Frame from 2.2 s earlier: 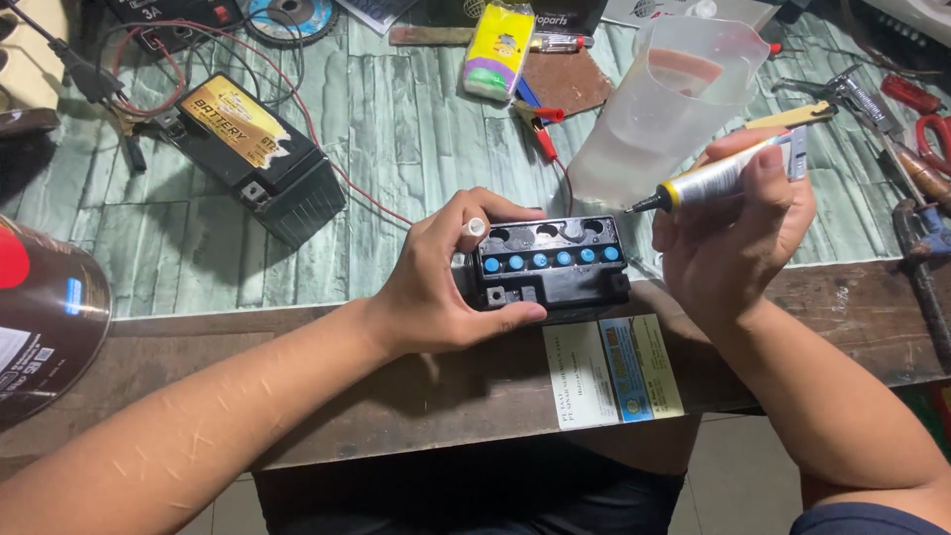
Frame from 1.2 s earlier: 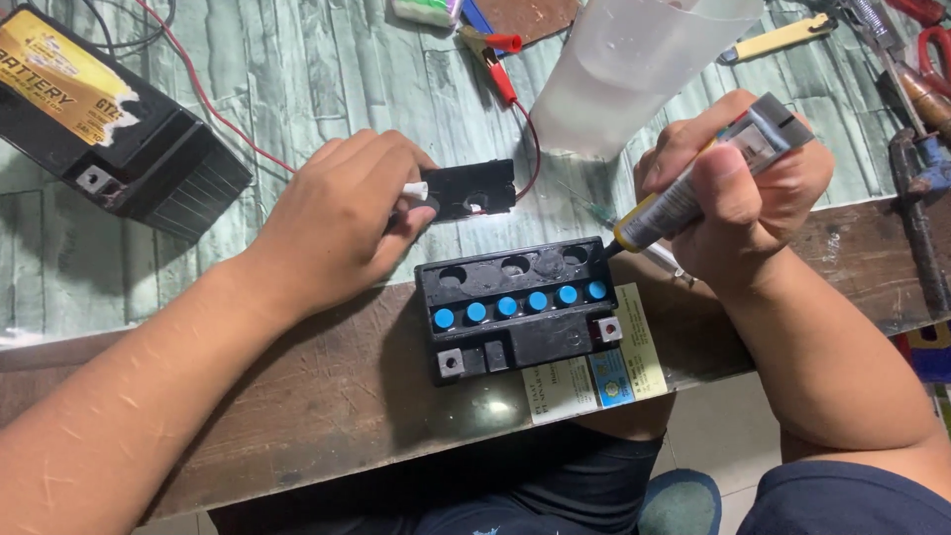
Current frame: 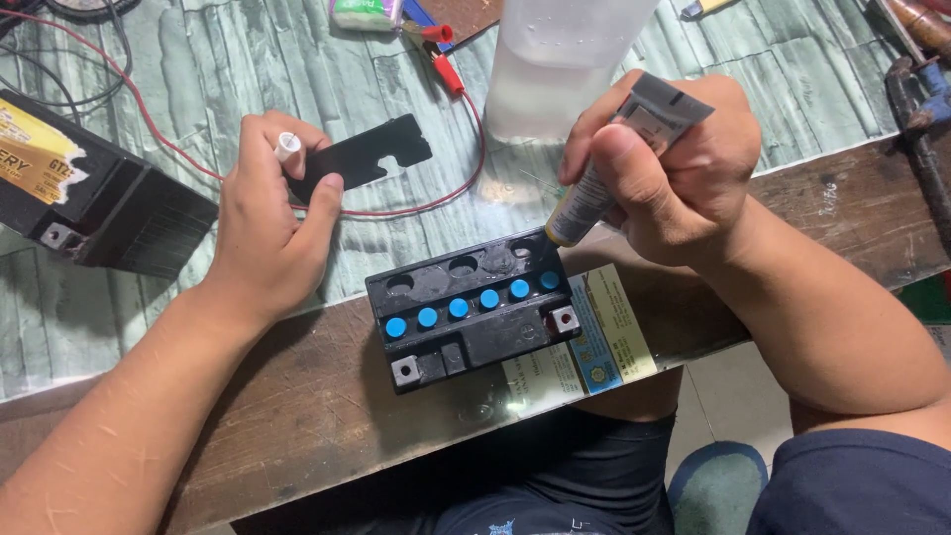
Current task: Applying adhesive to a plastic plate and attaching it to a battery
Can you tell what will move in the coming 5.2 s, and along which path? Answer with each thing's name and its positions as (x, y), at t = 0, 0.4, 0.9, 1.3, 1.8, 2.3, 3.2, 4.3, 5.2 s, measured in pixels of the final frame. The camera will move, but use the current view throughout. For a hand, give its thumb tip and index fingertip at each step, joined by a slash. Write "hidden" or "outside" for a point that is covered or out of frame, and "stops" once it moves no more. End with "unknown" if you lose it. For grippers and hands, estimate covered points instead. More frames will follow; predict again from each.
T-7000 glue tube: (612, 168) (613, 169) (587, 185) (584, 189) (571, 190) (592, 185) (571, 189) (563, 211) (533, 227)
small white glue cap with pin: (288, 147) (290, 146) (295, 143) (295, 145) (307, 149) (324, 151) (344, 155) (347, 156) (352, 159)
black notched plastic plate: (366, 156) (361, 157) (358, 158) (359, 159) (364, 160) (379, 174) (380, 169) (382, 171) (390, 164)
left hand: (327, 174)/(308, 158) (327, 176)/(315, 149) (329, 176)/(312, 155) (330, 173)/(316, 150) (337, 176)/(325, 151) (359, 185)/(326, 164) (366, 186)/(336, 162) (366, 189)/(339, 163) (363, 191)/(337, 170)
right hand: (610, 131)/(577, 169) (605, 126)/(582, 166) (585, 136)/(566, 177) (578, 145)/(559, 172) (577, 155)/(545, 170) (591, 158)/(565, 167) (575, 129)/(544, 180) (544, 175)/(535, 199) (539, 185)/(512, 210)

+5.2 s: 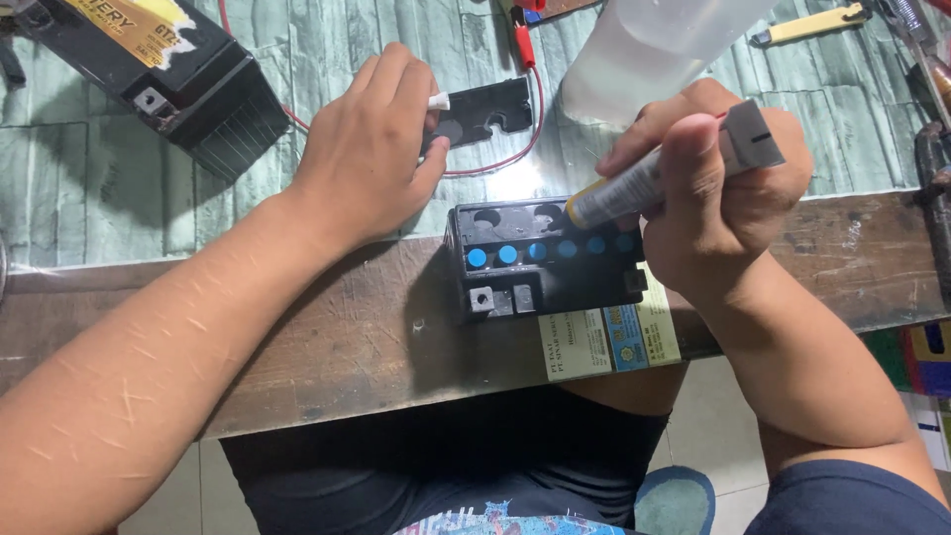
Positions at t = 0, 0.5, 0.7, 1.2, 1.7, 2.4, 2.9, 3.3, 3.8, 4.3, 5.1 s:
T-7000 glue tube: (654, 178) (640, 133) (622, 134) (595, 134) (601, 146) (585, 149) (536, 143) (518, 138) (506, 133) (509, 131) (644, 93)
small white glue cap with pin: (438, 103) (515, 30) (502, 81) (498, 84) (508, 106) (456, 90) (431, 111) (415, 120) (406, 110) (402, 125) (402, 85)
left hand: (437, 138)/(424, 109) (594, 197)/(564, 94) (594, 207)/(546, 156) (584, 192)/(538, 158) (592, 206)/(544, 177) (553, 193)/(479, 175) (527, 206)/(465, 173) (522, 200)/(444, 190) (512, 192)/(459, 179) (508, 187)/(416, 184) (444, 105)/(460, 134)
right hand: (697, 127)/(618, 167) (690, 55)/(587, 126) (642, 52)/(566, 134) (618, 70)/(563, 135) (622, 100)/(562, 150) (553, 133)/(532, 165) (506, 116)/(500, 155) (482, 101)/(476, 155) (472, 99)/(459, 148) (470, 98)/(463, 140) (659, 5)/(621, 74)

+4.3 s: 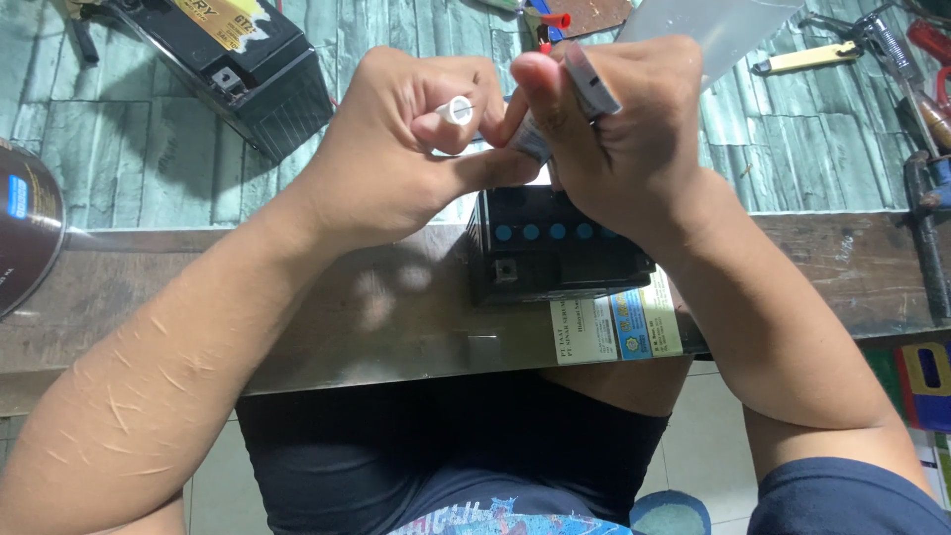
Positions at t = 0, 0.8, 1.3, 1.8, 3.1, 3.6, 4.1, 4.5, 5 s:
T-7000 glue tube: (553, 116) (664, 97) (696, 45) (722, 33) (830, 49) (796, 91) (746, 129) (742, 144) (746, 139)
small white glue cap with pin: (456, 111) (458, 78) (455, 148) (457, 131) (485, 134) (483, 122) (507, 140) stops
left hand: (541, 173)/(465, 162) (496, 95)/(501, 126) (503, 118)/(483, 171) (491, 113)/(456, 153) (478, 130)/(450, 173) (477, 120)/(455, 164) (500, 137)/(475, 185) stops
right hand: (529, 80)/(508, 127) (680, 23)/(645, 81) outside/(672, 24) outside/(692, 12) (884, 15)/(810, 35) outside/(762, 96) (805, 41)/(716, 119) (744, 117)/(697, 146) (731, 102)/(784, 160)

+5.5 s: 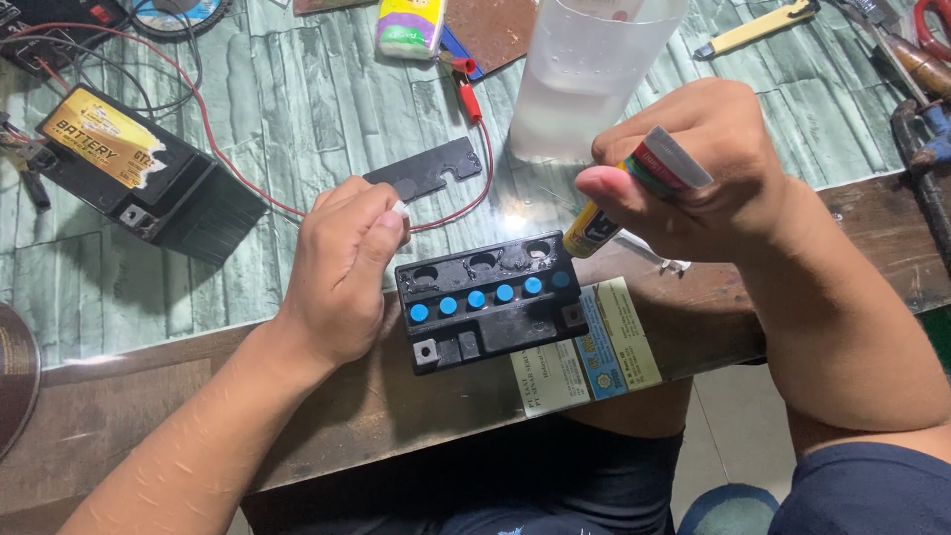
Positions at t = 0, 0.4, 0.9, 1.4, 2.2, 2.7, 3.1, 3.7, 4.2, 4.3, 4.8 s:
T-7000 glue tube: (624, 196) (618, 188) (616, 182) (628, 209) (594, 223) (568, 234) (574, 236) (524, 243) (485, 250) (478, 251) (435, 253)
left hand: (389, 215)/(382, 261) (389, 214)/(379, 260) (388, 214)/(379, 261) (389, 213)/(382, 260) (385, 213)/(379, 260) (387, 215)/(377, 262) (388, 215)/(378, 262) (397, 215)/(379, 259) (410, 219)/(389, 264) (411, 219)/(390, 265) (408, 199)/(391, 248)
right hand: (586, 174)/(678, 198) (586, 162)/(683, 187) (591, 154)/(678, 185) (583, 188)/(682, 202) (560, 195)/(650, 221) (541, 203)/(621, 233) (554, 195)/(620, 243) (495, 207)/(578, 254) (449, 219)/(544, 256) (440, 220)/(527, 258) (385, 234)/(467, 268)

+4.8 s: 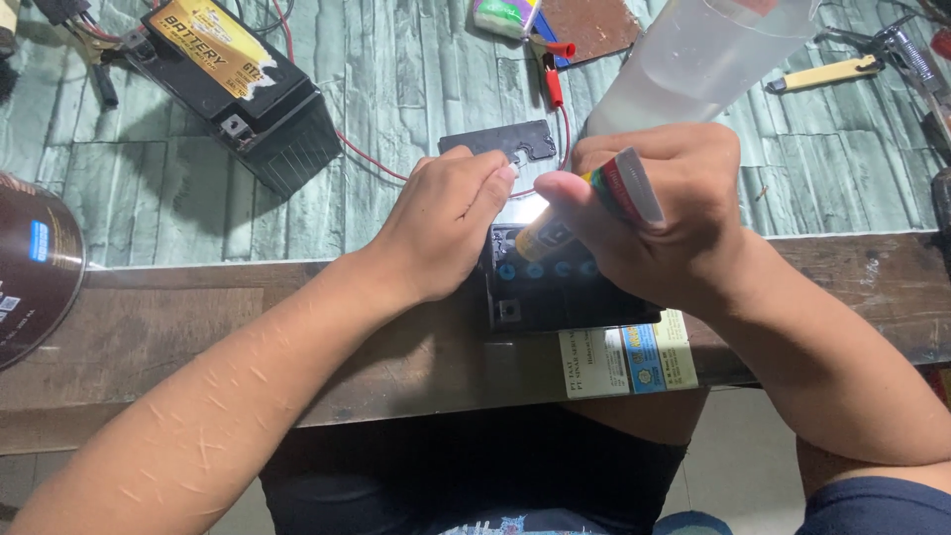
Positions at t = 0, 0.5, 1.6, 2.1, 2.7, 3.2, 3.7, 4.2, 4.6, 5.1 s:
T-7000 glue tube: (576, 211) (558, 187) (600, 188) (703, 163) (646, 198) (667, 193) (678, 195) (731, 163) (737, 164) (721, 170)
small white glue cap with pin: hidden hidden (512, 159) (509, 157) (509, 162) (509, 161) (508, 162) (525, 183) (549, 197) (565, 217)
left hand: (508, 166)/(477, 211) (506, 166)/(475, 208) (507, 162)/(495, 208) (505, 158)/(470, 199) (506, 161)/(467, 205) (503, 162)/(459, 203) (502, 161)/(461, 205) (509, 175)/(495, 216) (540, 199)/(511, 226) (555, 227)/(525, 243)
right hand: (548, 181)/(590, 234) (533, 152)/(618, 204) (582, 152)/(659, 223) (699, 112)/(721, 197) (637, 144)/(695, 228) (664, 136)/(728, 216) (682, 134)/(729, 216) (760, 111)/(710, 178) (794, 120)/(704, 178) (792, 123)/(693, 195)

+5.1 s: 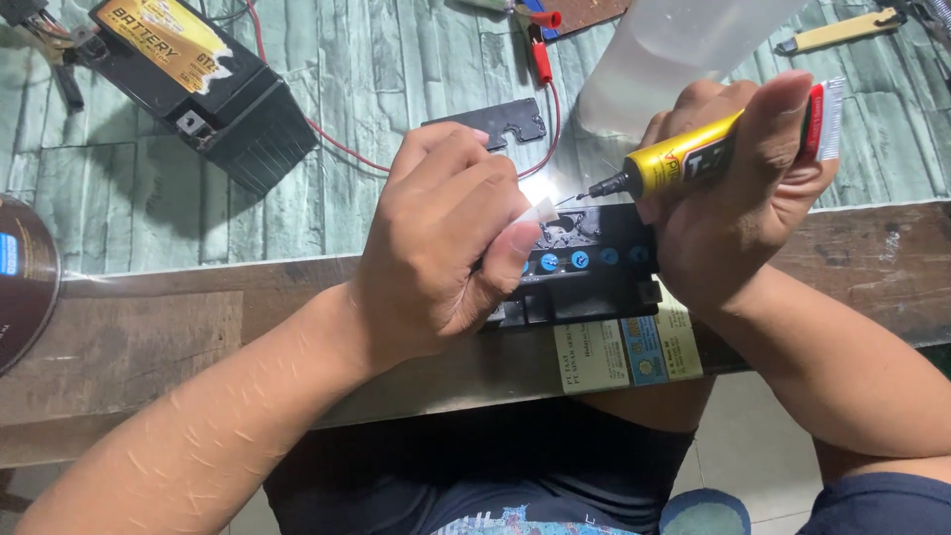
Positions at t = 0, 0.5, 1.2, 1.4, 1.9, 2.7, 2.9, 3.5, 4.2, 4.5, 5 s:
T-7000 glue tube: (716, 150) (714, 146) (714, 145) (712, 145) (707, 146) (630, 167) (639, 159) (627, 150) (600, 134) (601, 113) (600, 139)
small white glue cap with pin: (538, 213) (539, 209) (538, 208) (539, 207) (536, 210) (525, 199) (521, 183) (509, 163) (508, 149) (508, 135) (503, 147)
left hand: (523, 226)/(499, 241) (523, 221)/(499, 237) (519, 222)/(500, 238) (523, 221)/(499, 237) (519, 218)/(497, 237) (513, 199)/(500, 220) (535, 196)/(507, 152) (521, 168)/(502, 176) (495, 150)/(480, 193) (501, 145)/(486, 153) (504, 154)/(496, 144)
right hand: (796, 92)/(687, 178) (784, 92)/(685, 182) (786, 88)/(684, 186) (785, 86)/(680, 188) (762, 89)/(681, 178) (621, 134)/(650, 123) (628, 128)/(655, 127) (577, 204)/(638, 120) (596, 137)/(645, 95) (646, 89)/(632, 97) (606, 145)/(624, 115)

